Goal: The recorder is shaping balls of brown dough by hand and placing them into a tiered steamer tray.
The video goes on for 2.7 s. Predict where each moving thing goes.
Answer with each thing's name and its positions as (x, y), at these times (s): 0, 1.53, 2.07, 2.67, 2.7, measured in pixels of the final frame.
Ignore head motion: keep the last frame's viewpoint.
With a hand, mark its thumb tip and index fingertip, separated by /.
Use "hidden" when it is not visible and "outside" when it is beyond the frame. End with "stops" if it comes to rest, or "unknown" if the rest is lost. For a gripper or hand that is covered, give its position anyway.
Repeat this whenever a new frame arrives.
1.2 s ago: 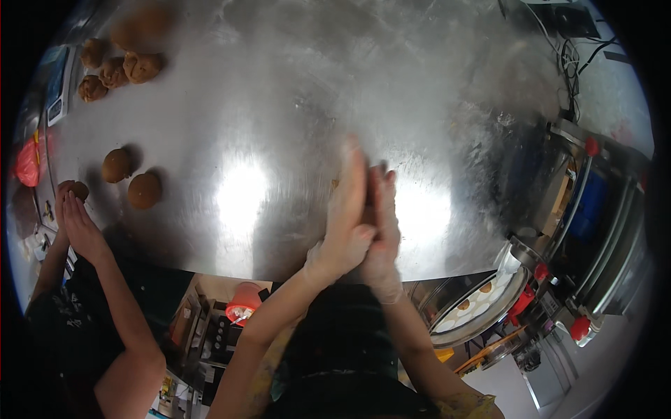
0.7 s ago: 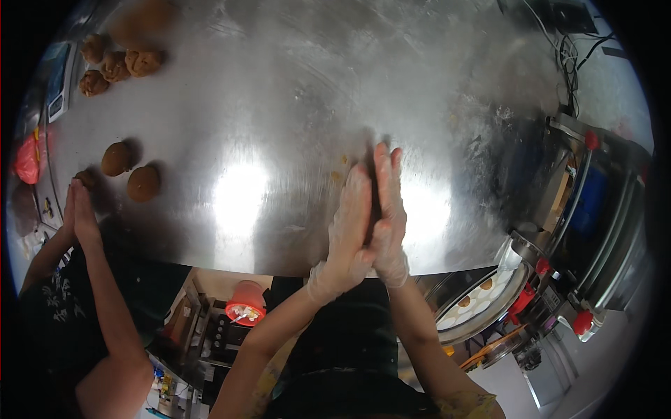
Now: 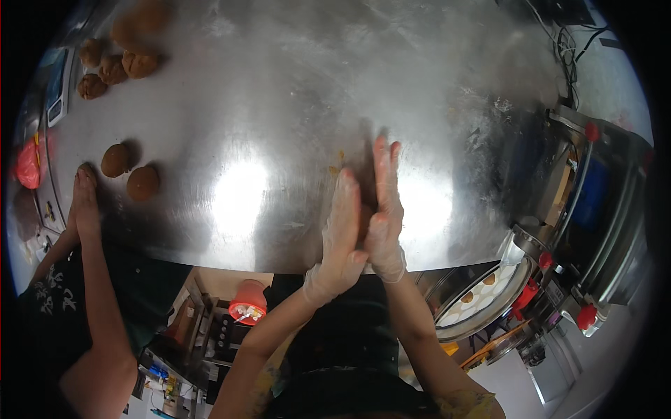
left hand: (368, 252)/(350, 168) (354, 234)/(330, 156) (369, 251)/(357, 175) (377, 224)/(361, 154) (379, 234)/(364, 164)

